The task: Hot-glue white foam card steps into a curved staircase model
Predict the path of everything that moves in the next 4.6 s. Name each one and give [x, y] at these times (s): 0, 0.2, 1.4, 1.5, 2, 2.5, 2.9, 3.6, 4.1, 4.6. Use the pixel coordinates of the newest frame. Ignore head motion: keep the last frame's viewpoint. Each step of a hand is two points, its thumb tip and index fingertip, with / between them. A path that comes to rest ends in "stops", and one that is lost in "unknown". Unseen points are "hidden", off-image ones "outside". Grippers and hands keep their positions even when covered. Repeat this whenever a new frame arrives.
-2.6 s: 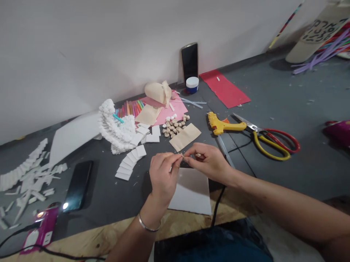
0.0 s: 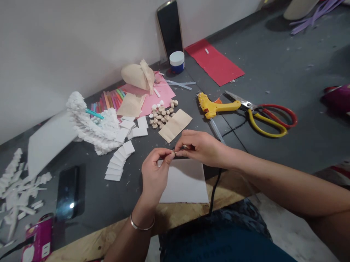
rolled beige paper strip: [174, 152] [175, 152] [176, 156] [176, 156] [176, 159] [179, 161] [180, 163] [181, 163] [176, 158] [174, 159]
left hand: [172, 154]/[172, 155] [174, 155]/[174, 156] [176, 159]/[178, 156] [176, 159]/[178, 156] [176, 161]/[175, 158] [178, 163]/[183, 159] [181, 163]/[181, 162] [181, 164]/[179, 162] [176, 159]/[173, 156] [175, 161]/[171, 158]
right hand: [177, 153]/[177, 154] [178, 153]/[178, 153] [177, 157]/[178, 157] [177, 158]/[178, 158] [175, 162]/[177, 161] [177, 164]/[180, 162] [182, 168]/[181, 165] [188, 169]/[186, 168] [180, 161]/[186, 165] [176, 160]/[179, 161]

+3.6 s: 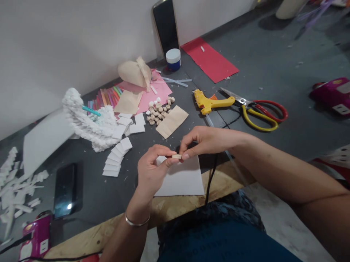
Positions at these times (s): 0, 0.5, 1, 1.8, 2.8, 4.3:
rolled beige paper strip: [177, 156] [172, 151] [169, 152] [172, 152] [172, 154] [173, 156]
left hand: [176, 158]/[174, 155] [172, 153]/[169, 151] [170, 154]/[167, 152] [173, 154]/[174, 153] stops
right hand: [183, 161]/[182, 161] [175, 153]/[181, 158] [171, 152]/[175, 155] [173, 154]/[177, 154] [173, 155]/[175, 154] [173, 157]/[173, 158]

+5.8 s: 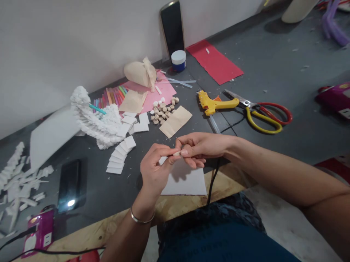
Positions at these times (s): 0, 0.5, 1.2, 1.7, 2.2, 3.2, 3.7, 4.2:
rolled beige paper strip: [177, 154] [177, 152] [177, 145] [175, 148] [176, 153] [176, 146] [176, 150] [173, 150]
left hand: [179, 155]/[178, 152] [180, 155]/[179, 150] [171, 151]/[170, 148] [174, 151]/[175, 148] [177, 153]/[178, 150] [171, 151]/[171, 147] [176, 152]/[176, 149] [175, 151]/[173, 148]
right hand: [179, 154]/[180, 155] [177, 153]/[178, 154] [177, 140]/[179, 140] [176, 149]/[179, 149] [178, 152]/[180, 154] [178, 152]/[180, 155] [178, 148]/[182, 150] [174, 150]/[172, 153]

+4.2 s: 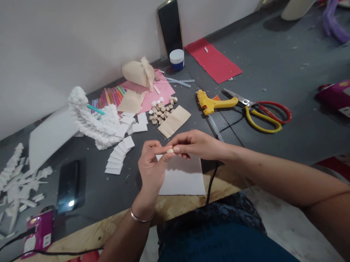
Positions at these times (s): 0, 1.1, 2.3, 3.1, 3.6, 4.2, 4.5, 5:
left hand: [173, 152]/[171, 149] [174, 152]/[173, 149] [171, 149]/[168, 145] [170, 146]/[168, 145] [168, 150]/[171, 148] [165, 149]/[170, 146] stops
right hand: [171, 150]/[170, 153] [175, 150]/[179, 154] [172, 148]/[175, 149] [173, 145]/[176, 147] [169, 144]/[174, 150] [169, 149]/[173, 151] [174, 148]/[176, 150] [212, 111]/[200, 103]

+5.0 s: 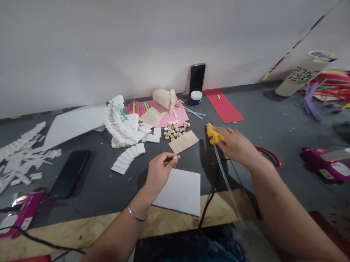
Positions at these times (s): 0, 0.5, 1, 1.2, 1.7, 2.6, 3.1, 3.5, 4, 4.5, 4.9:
rolled beige paper strip: [178, 157] [172, 156] [171, 153] [171, 153] [173, 154] [171, 153] [171, 154] [175, 156] [175, 156] [178, 158] [181, 163]
yellow hot glue gun: [214, 135] [217, 132] [199, 162] [199, 163] [196, 165] [200, 159] [214, 137] [216, 138] stops
left hand: [176, 159]/[176, 158] [172, 158]/[172, 157] [169, 156]/[169, 155] [169, 156]/[169, 155] [170, 157]/[171, 155] [171, 156]/[169, 155] [174, 155]/[171, 155] [177, 156]/[173, 156] [178, 157]/[175, 158] [181, 159]/[179, 161] [185, 164]/[182, 165]
right hand: [219, 141]/[210, 132] [221, 138]/[221, 130] [195, 166]/[196, 162] [194, 164]/[195, 164] [194, 164]/[198, 165] [196, 158]/[200, 159] [220, 142]/[217, 131] [186, 158]/[181, 159] [184, 159]/[176, 159] [186, 158]/[180, 157] [187, 161]/[185, 163]

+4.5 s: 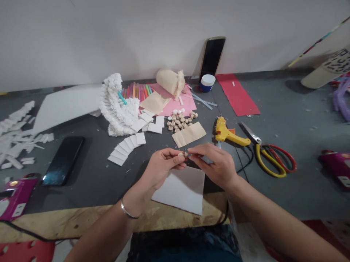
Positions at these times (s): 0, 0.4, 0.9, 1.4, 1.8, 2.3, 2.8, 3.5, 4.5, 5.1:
rolled beige paper strip: [183, 154] [187, 161] [188, 165] [189, 172] [189, 176] [188, 160] [187, 159] [184, 156] [180, 153] [181, 155]
left hand: [187, 156]/[183, 156] [191, 162]/[187, 161] [194, 168]/[188, 166] [193, 178]/[189, 176] [192, 181]/[186, 167] [192, 165]/[186, 158] [189, 162]/[187, 155] [184, 159]/[184, 149] [180, 153]/[180, 147] [181, 155]/[182, 148]
right hand: [192, 155]/[186, 154] [194, 158]/[191, 161] [196, 161]/[195, 166] [193, 173]/[191, 171] [193, 179]/[186, 175] [191, 163]/[189, 159] [195, 160]/[190, 158] [194, 159]/[185, 155] [191, 157]/[181, 155] [192, 159]/[182, 156]

